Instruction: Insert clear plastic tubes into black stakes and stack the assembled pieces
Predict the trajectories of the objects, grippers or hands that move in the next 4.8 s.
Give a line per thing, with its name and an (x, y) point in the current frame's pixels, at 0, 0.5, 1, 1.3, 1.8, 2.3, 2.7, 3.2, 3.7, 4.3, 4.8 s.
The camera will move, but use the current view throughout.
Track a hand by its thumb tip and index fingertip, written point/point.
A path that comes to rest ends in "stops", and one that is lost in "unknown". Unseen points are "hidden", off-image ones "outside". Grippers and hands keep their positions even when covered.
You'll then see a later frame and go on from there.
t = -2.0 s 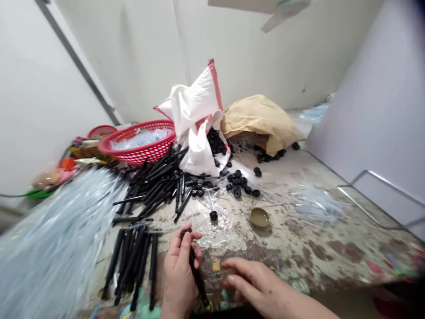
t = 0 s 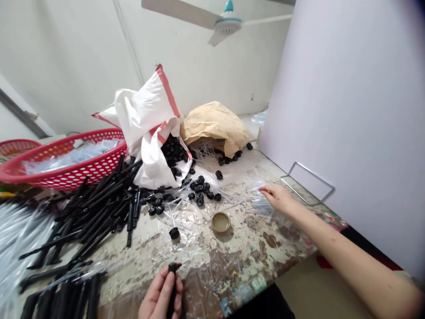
black plastic stake: (148, 274) (166, 309) (159, 317) outside outside outside outside outside outside outside hidden
black plastic stake: (130, 224) (130, 224) (130, 224) (130, 224) (130, 224) (130, 224) (130, 224) (130, 224) (130, 224) (127, 224) (128, 291)
short clear plastic tube: (258, 189) (248, 186) (225, 205) (223, 221) (193, 251) (174, 270) (175, 272) (177, 271) (174, 273) hidden hidden
right hand: (262, 191)/(257, 193) (248, 184)/(252, 187) (233, 203)/(230, 206) (229, 217)/(228, 226) (201, 249)/(202, 255) (181, 271)/(181, 279) (181, 272)/(181, 281) (181, 270)/(184, 284) (174, 270)/(179, 282) (123, 243)/(130, 242) (149, 313)/(156, 318)

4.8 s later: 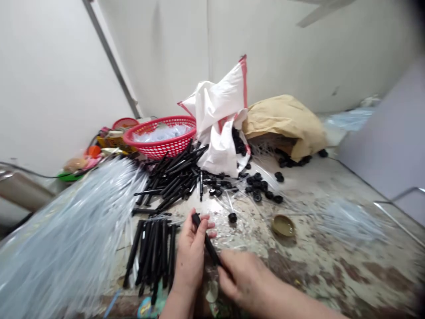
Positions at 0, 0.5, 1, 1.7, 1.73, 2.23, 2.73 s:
black plastic stake: (208, 243) (241, 261) (240, 269) (238, 271) stops
short clear plastic tube: hidden (328, 204) (305, 203) (289, 221) (289, 222) (247, 240) (246, 241)
left hand: (204, 221)/(196, 210) (244, 239)/(239, 234) (240, 243)/(239, 232) (239, 247)/(241, 242) (239, 247)/(241, 242) (235, 246)/(238, 241) (239, 249)/(245, 255)
right hand: (222, 268)/(226, 274) (331, 208)/(329, 210) (319, 205)/(309, 208) (295, 222)/(294, 228) (294, 221)/(294, 227) (254, 241)/(252, 249) (251, 242)/(252, 255)

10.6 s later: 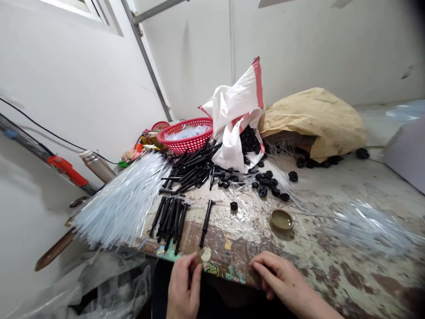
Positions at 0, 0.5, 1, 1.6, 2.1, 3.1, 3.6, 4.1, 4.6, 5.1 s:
black plastic stake: (207, 223) (206, 218) (161, 209) (160, 203) stops
black plastic stake: (212, 178) (212, 178) (212, 178) (212, 178) (212, 178) (212, 178) (212, 178) (212, 178) (212, 178) (211, 170)
black round cap with clear tube: (234, 206) (234, 206) (234, 206) (234, 203) (227, 213) (233, 220) (216, 207) (223, 209) stops
left hand: (199, 268)/(196, 255) (204, 222)/(206, 217) (161, 209)/(157, 203) (237, 201)/(234, 202) (223, 208)/(226, 207) (229, 217)/(234, 211) (214, 205)/(215, 206) (218, 208)/(219, 205) (216, 212)/(220, 210) (214, 211)/(219, 210)

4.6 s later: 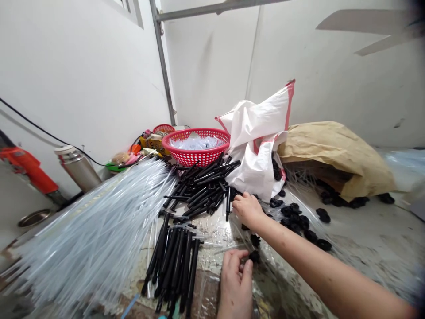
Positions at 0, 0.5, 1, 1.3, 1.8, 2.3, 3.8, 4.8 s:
black plastic stake: (228, 204) (231, 193) (264, 281) (266, 308) (272, 292) (272, 310) (269, 312) (267, 311)
short clear plastic tube: hidden hidden hidden hidden hidden (401, 282) (305, 281) (286, 273)
left hand: (247, 262)/(250, 256) (244, 260)/(249, 257) (260, 266)/(264, 263) (269, 277)/(257, 252) (284, 275)/(269, 258) (283, 282)/(268, 259) (272, 281)/(274, 275) (269, 279)/(274, 278)
right hand: (231, 206)/(232, 210) (235, 199)/(237, 205) (268, 305)/(258, 294) outside outside (415, 284)/(417, 293) (326, 290)/(317, 289) (298, 279)/(291, 280)

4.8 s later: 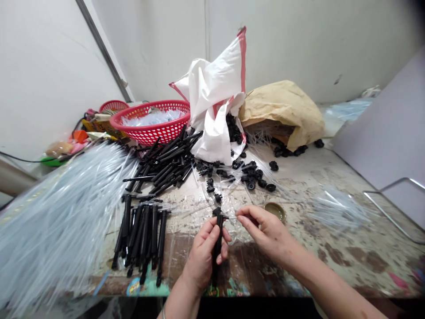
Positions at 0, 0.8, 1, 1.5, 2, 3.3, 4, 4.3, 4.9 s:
black plastic stake: (216, 248) (218, 252) (216, 255) (118, 236) (112, 239) hidden hidden hidden hidden
black plastic stake: hidden hidden hidden hidden hidden (225, 244) (235, 235) (233, 236) (232, 247)
black round cap with clear tube: hidden hidden hidden (213, 218) (217, 188) hidden hidden hidden hidden
short clear plastic tube: hidden hidden hidden hidden hidden hidden hidden (297, 178) (277, 208)
left hand: (218, 226)/(225, 224) (225, 230)/(229, 232) (221, 233)/(228, 236) (117, 223)/(120, 214) (119, 225)/(107, 213) (226, 249)/(227, 231) (244, 234)/(233, 223) (241, 227)/(231, 217) (240, 234)/(231, 219)
right hand: (240, 219)/(236, 221) (235, 225)/(235, 235) (233, 226)/(230, 228) (217, 227)/(214, 232) (212, 198)/(210, 197) (225, 248)/(226, 246) (303, 188)/(305, 194) (301, 183)/(296, 188) (286, 204)/(283, 211)

